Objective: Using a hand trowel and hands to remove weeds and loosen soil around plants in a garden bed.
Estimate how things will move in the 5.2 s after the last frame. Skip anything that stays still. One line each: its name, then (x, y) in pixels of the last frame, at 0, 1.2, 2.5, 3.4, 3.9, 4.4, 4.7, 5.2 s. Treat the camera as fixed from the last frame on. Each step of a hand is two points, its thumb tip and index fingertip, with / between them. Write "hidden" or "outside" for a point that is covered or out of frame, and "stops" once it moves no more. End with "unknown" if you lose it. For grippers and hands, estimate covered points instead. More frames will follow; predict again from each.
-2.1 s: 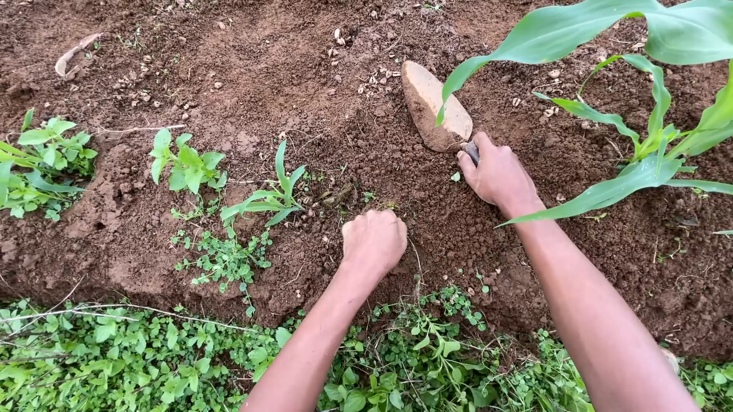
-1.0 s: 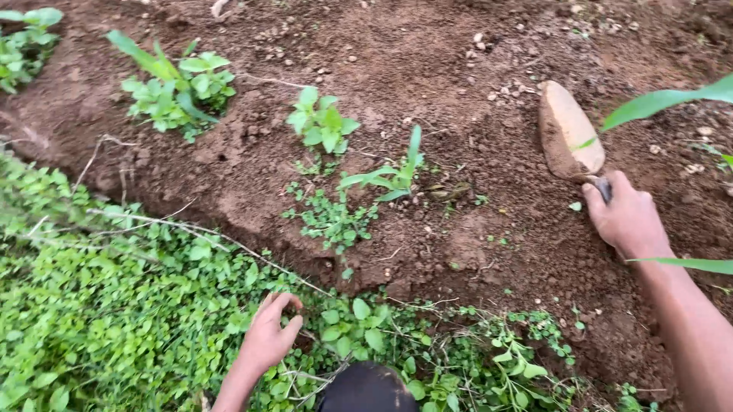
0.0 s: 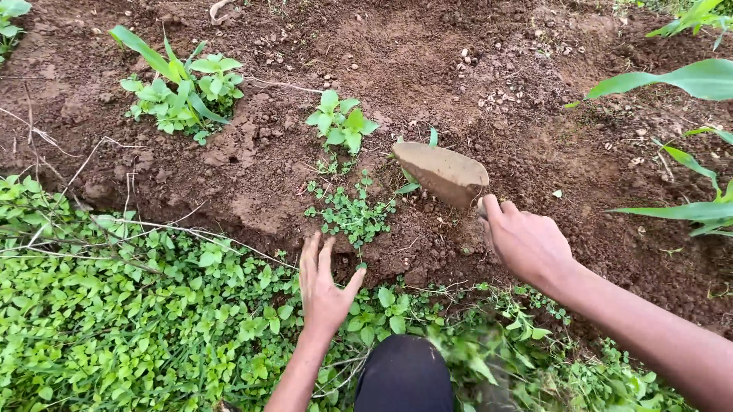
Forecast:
clover-like weed clump: (353, 215) (357, 250) hidden hidden hidden hidden hidden hidden
broadleaf weed with pointed leaves: (341, 122) (341, 122) (341, 122) (341, 122) (341, 132) (338, 174) (316, 344) hidden
left hand: (363, 271)/(334, 240) (361, 259)/(363, 281) (310, 242)/(305, 234) (342, 160)/(315, 158) (340, 140)/(345, 140) (341, 192)/(333, 205) (306, 343)/(306, 311) (308, 184)/(308, 187)
right hand: (488, 228)/(492, 216) (480, 216)/(482, 201) (476, 221)/(475, 205) stops

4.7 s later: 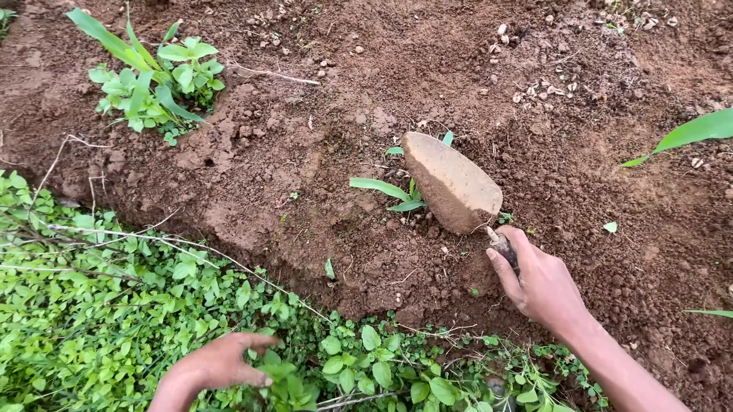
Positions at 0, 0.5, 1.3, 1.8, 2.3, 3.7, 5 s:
hand trowel: (456, 187) (456, 186) (603, 53) (568, 9) (544, 17) (570, 10) (581, 61)
left hand: (271, 385)/(282, 339) (291, 195)/(291, 197) (277, 211)/(274, 201) (270, 209)/(277, 210) (300, 180)/(293, 177) (391, 98)/(394, 82) (533, 169)/(527, 134)
right hand: (492, 256)/(495, 232) (493, 261)/(497, 239) (602, 123)/(609, 132) (572, 68)/(587, 62) (542, 72)/(551, 74) (563, 69)/(568, 63) (583, 145)/(591, 146)

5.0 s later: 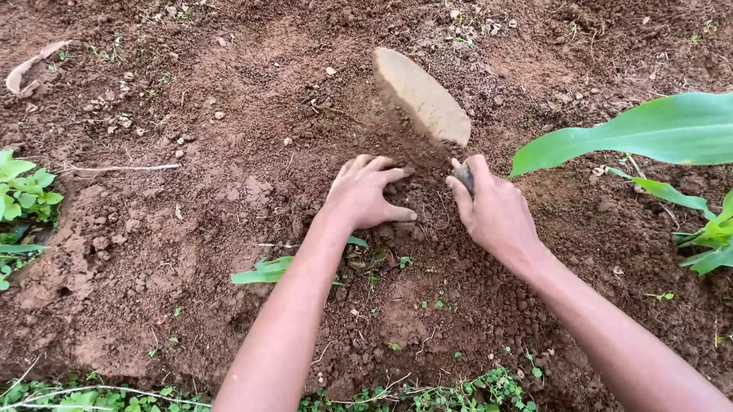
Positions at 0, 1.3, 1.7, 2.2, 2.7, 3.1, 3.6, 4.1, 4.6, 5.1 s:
hand trowel: (426, 105) (444, 132) (446, 131) (447, 133) (449, 134) (444, 127) (379, 51) (354, 65) (356, 119) (330, 128)
left hand: (418, 216)/(407, 176) (264, 255)/(286, 223) (295, 236)/(304, 216) (342, 336)/(345, 313) (354, 399)/(353, 347) (367, 347)/(358, 304) (215, 304)/(224, 296) (248, 254)/(224, 230) (255, 253)/(230, 232) (286, 168)/(267, 142)
right hand: (453, 186)/(461, 183) (462, 202)/(476, 196) (470, 196)/(481, 197) (472, 196)/(485, 202) (474, 197)/(487, 201) (469, 188)/(482, 188) (397, 90)/(409, 88) (378, 107)/(388, 103) (379, 185)/(388, 182) (393, 192)/(402, 183)

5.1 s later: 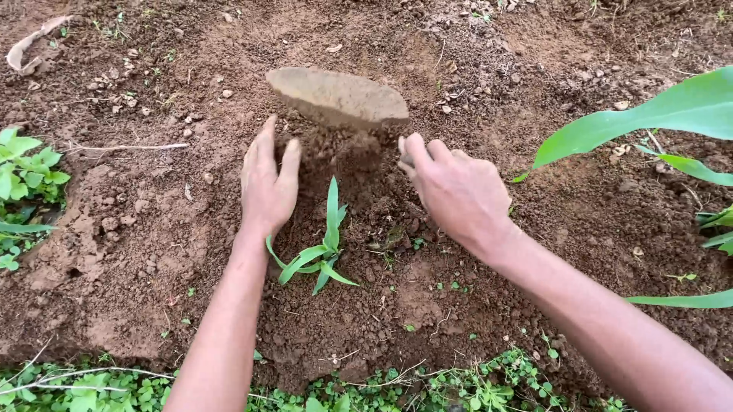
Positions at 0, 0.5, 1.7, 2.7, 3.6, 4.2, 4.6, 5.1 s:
hand trowel: (344, 101) (449, 91) (449, 99) (460, 121) (363, 136) (337, 157) (372, 184) (375, 177)
left hand: (298, 143)/(277, 117) (404, 210)/(403, 187) (291, 314)/(286, 293) (291, 241)/(277, 208) (323, 247)/(333, 237) (306, 222)/(303, 206) (329, 314)/(307, 282) (317, 282)/(302, 241)
right hand: (408, 167)/(417, 158) (473, 154)/(490, 148) (476, 159)/(495, 160) (484, 188)/(487, 184) (402, 192)/(410, 183) (394, 226)/(399, 210) (418, 261)/(421, 254) (417, 267)/(426, 256)

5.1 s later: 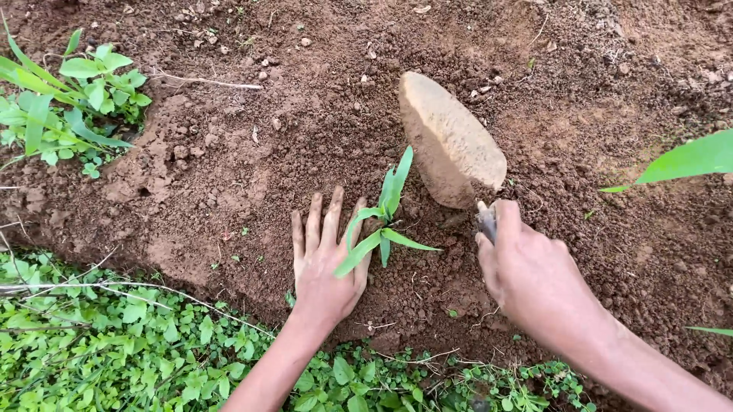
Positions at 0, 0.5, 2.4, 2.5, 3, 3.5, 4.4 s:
hand trowel: (454, 147) (479, 73) (276, 375) (247, 360) (210, 229) (208, 168) (72, 60)
small-leaved weed clump: (40, 130) (40, 130) (40, 130) (40, 130) (40, 130) (40, 130) (93, 140)
left hand: (368, 244)/(362, 200) (309, 164)/(282, 134) outside outside outside (44, 164)/(5, 116) (81, 154)/(102, 136)
right hand: (480, 250)/(491, 241) (495, 142)/(516, 138) outside outside (177, 334)/(209, 316) (207, 235)/(219, 220) (118, 104)/(120, 82)

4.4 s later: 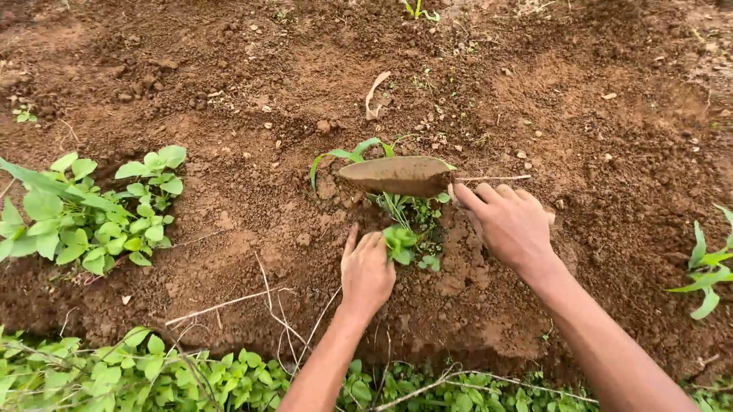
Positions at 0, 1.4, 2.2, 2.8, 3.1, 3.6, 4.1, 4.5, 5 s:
hand trowel: (403, 176) (410, 177) (402, 173) (473, 208) (407, 177) (386, 162) (394, 153) (399, 150) (400, 156)
narrow-leaved weed sprig: (403, 212) (435, 248) hidden hidden hidden hidden hidden hidden hidden
broadleaf weed with oval leaves: (436, 186) (436, 186) (436, 186) (436, 186) (429, 196) (443, 194) (453, 208) (444, 310) hidden
left hand: (385, 257)/(391, 237) (415, 263)/(420, 245) outside/(532, 376) (431, 241)/(416, 225) (437, 224)/(418, 207) (431, 209)/(434, 199) (444, 224)/(449, 234) (437, 319)/(423, 327) (427, 250)/(417, 231)
right hand: (470, 209)/(457, 189) (467, 214)/(463, 195) (466, 213)/(457, 187) (556, 218)/(544, 209) (480, 173)/(472, 169) (456, 160)/(447, 153) (461, 168)/(457, 157) (463, 170)/(460, 159) (466, 178)/(465, 165)

